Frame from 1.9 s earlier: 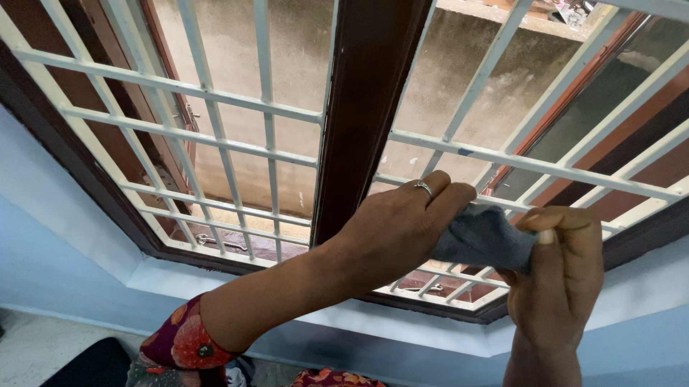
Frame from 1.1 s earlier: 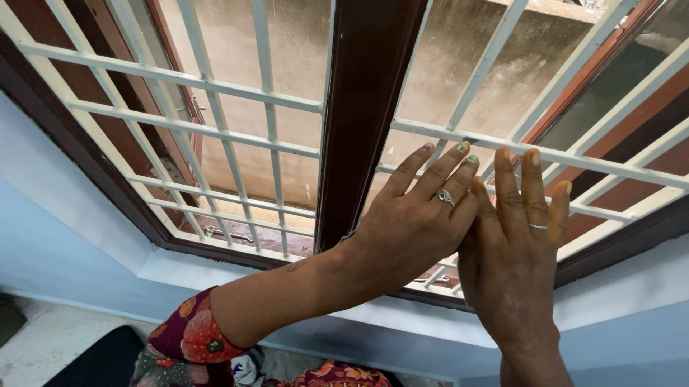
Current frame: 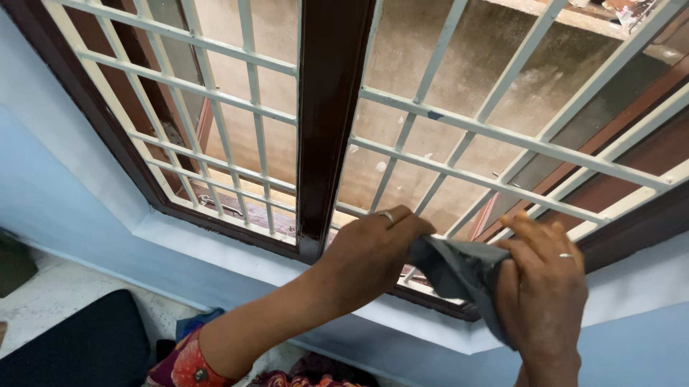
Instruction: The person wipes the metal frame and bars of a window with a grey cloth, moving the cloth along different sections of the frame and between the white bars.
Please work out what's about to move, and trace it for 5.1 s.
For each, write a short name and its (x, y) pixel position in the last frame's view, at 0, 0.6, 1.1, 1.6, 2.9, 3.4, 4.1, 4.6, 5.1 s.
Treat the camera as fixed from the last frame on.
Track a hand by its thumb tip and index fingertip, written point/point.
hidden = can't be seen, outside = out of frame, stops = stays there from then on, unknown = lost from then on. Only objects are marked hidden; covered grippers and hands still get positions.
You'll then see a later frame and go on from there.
grey cloth: (463, 273) (421, 308) (370, 225) (476, 261) (471, 284) (362, 268) (368, 268) (371, 267) (406, 286)
left hand: (409, 248)/(424, 231) (360, 234)/(357, 225) (326, 226)/(326, 211) (278, 266)/(280, 250) (241, 278)/(242, 255) (296, 284)/(305, 265) (345, 204)/(338, 174) (364, 183)/(373, 166) (357, 180)/(371, 165)
right hand: (516, 254)/(499, 242) (455, 296)/(438, 284) (357, 236)/(357, 222) (453, 260)/(476, 254) (447, 281)/(460, 275) (372, 266)/(380, 253) (328, 282)/(327, 270) (360, 286)/(360, 267) (392, 297)/(392, 283)

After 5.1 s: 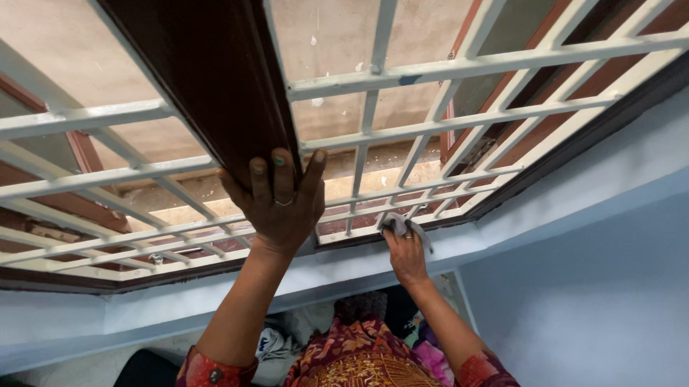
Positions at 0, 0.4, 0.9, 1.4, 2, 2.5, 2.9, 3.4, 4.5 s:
grey cloth: (403, 226) (430, 224) (458, 216) (524, 200) (416, 189) (315, 302) (273, 258) (272, 230) (211, 261)
left hand: (309, 170)/(321, 153) (304, 173)/(323, 152) (301, 173)/(323, 150) (307, 169)/(319, 149) (315, 166)/(322, 146) (301, 297)/(293, 274) (273, 258)/(264, 249) (325, 213)/(308, 201) (242, 245)/(201, 234)
right hand: (395, 243)/(389, 230) (419, 237)/(421, 233) (450, 230)/(451, 222) (513, 207)/(517, 195) (387, 204)/(384, 194) (334, 269)/(318, 266) (311, 233)/(310, 224) (346, 228)/(347, 213) (369, 249)/(364, 242)

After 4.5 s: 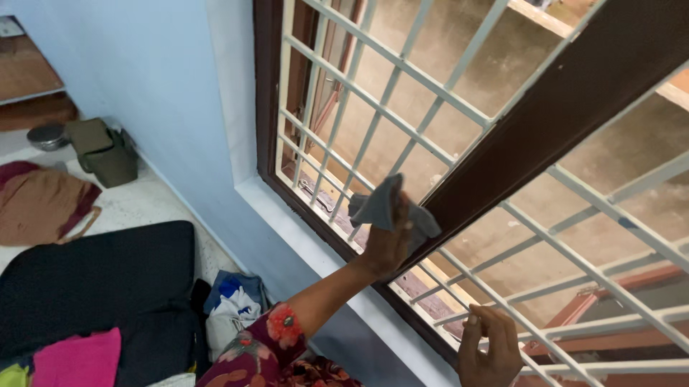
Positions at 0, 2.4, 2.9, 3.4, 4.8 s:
grey cloth: (390, 213) (335, 212) (365, 228) (368, 230) (459, 153)
left hand: (409, 225)/(408, 195) (353, 233)/(369, 228) (376, 243)/(389, 240) (355, 231)/(374, 210) (454, 149)/(468, 114)
right hand: (473, 316)/(474, 307) (450, 238)/(462, 238) (449, 255)/(464, 251) (374, 244)/(386, 231) (458, 152)/(494, 117)

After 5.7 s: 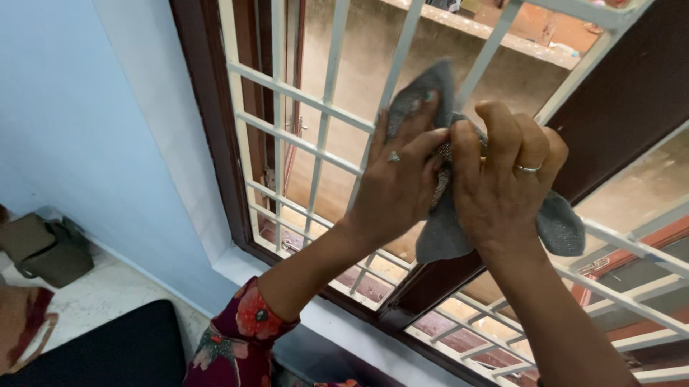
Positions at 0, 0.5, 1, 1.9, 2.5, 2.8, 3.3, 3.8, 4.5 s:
grey cloth: (447, 183) (378, 169) (278, 138) (365, 180) (400, 229) (385, 195) (311, 171) (290, 220) (249, 197)
left hand: (435, 161)/(434, 139) (354, 142)/(362, 125) (247, 108)/(252, 78) (367, 203)/(374, 189) (378, 222)/(375, 207) (366, 202)/(370, 194) (305, 181)/(289, 151) (311, 242)/(308, 231) (262, 215)/(269, 205)
right hand: (463, 146)/(464, 130) (390, 161)/(386, 139) (273, 110)/(260, 85) (396, 211)/(395, 197) (443, 233)/(438, 208) (423, 217)/(421, 198) (349, 193)/(344, 170) (329, 243)/(327, 230) (288, 232)/(280, 212)

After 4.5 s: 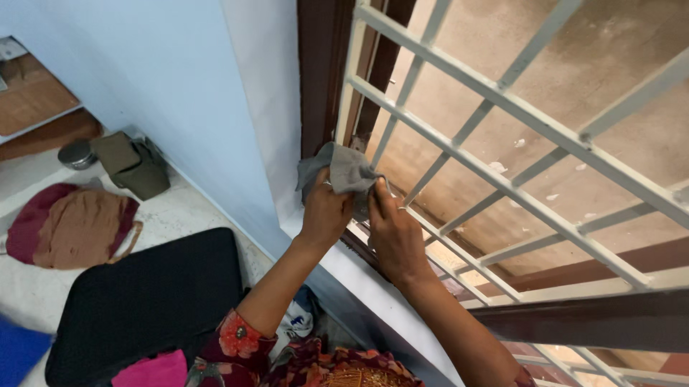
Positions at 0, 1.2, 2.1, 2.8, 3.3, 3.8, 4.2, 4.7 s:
grey cloth: (342, 172) (441, 256) (462, 272) (570, 278) outside outside (637, 286) (452, 316)
left hand: (355, 196)/(364, 186) (439, 273)/(445, 261) (457, 286)/(467, 281) (559, 321)/(575, 296) outside outside (593, 321)/(624, 291) (430, 339)/(447, 322)
right hand: (381, 219)/(375, 195) (464, 291)/(471, 277) (475, 307)/(481, 300) (549, 320)/(581, 310) outside unknown

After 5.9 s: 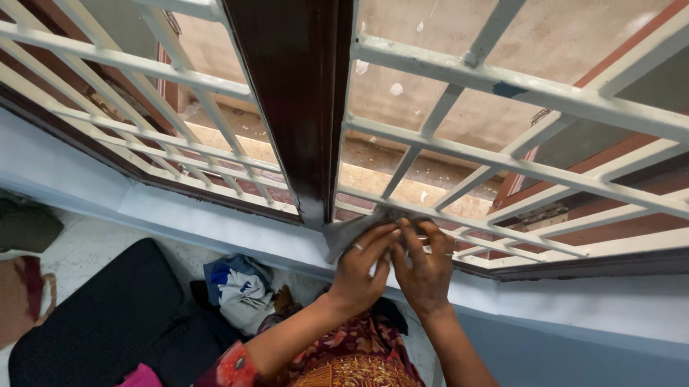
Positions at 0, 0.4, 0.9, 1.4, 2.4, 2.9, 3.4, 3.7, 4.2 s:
grey cloth: (364, 231) (394, 233) (430, 241) (394, 217) (465, 247) (440, 185) (531, 217) (509, 180) (608, 184)
left hand: (396, 259)/(403, 232) outside/(479, 378) (425, 262)/(415, 235) (370, 229)/(378, 200) (442, 240)/(466, 230) (422, 178)/(435, 150) (496, 203)/(541, 184) (483, 132)/(532, 79) (578, 166)/(656, 143)
right hand: (400, 239)/(406, 221) (421, 232)/(417, 218) (450, 238)/(457, 224) (424, 227)/(422, 210) (511, 254)/(517, 236) (490, 185)/(497, 163) (589, 203)/(591, 194) (584, 164)/(618, 123) (676, 177)/outside

